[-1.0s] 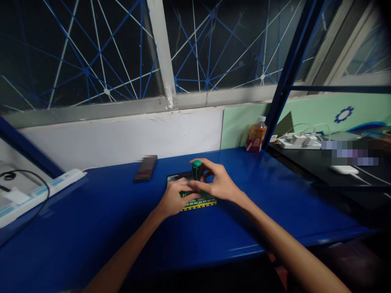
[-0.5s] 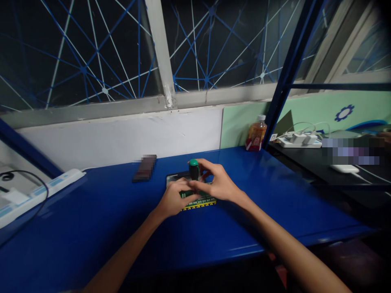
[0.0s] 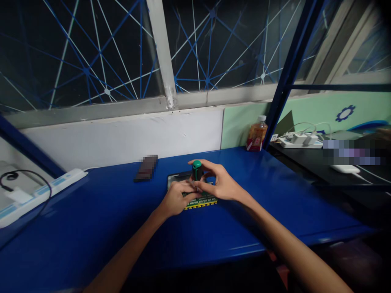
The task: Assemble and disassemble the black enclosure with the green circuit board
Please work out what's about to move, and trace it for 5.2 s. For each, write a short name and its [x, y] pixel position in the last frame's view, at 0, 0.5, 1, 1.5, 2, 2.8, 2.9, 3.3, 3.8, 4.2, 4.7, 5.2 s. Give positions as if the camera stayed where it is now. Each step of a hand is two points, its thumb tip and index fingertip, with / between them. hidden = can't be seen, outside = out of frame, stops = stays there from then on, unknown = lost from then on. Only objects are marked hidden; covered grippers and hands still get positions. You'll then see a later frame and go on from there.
green and black screwdriver: [197, 173] [200, 169] [225, 153] [224, 155] [219, 155] [211, 159] [212, 159] [203, 157] [184, 163] [183, 165] stops
left hand: [202, 195]/[205, 195] [201, 199]/[202, 192] [202, 207]/[203, 196] [203, 208]/[204, 196] [202, 194]/[203, 189] [199, 191]/[200, 194] [199, 190]/[200, 193] [191, 181]/[195, 181] [185, 184]/[187, 182] [185, 185]/[187, 184] stops
right hand: [197, 183]/[189, 164] [196, 176]/[202, 172] [220, 153]/[226, 153] [219, 155]/[225, 156] [215, 153]/[217, 153] [207, 162]/[210, 159] [206, 162]/[209, 158] [197, 160]/[200, 156] [178, 168]/[186, 165] [177, 171]/[181, 162] [178, 174]/[169, 152] [179, 174]/[174, 151]

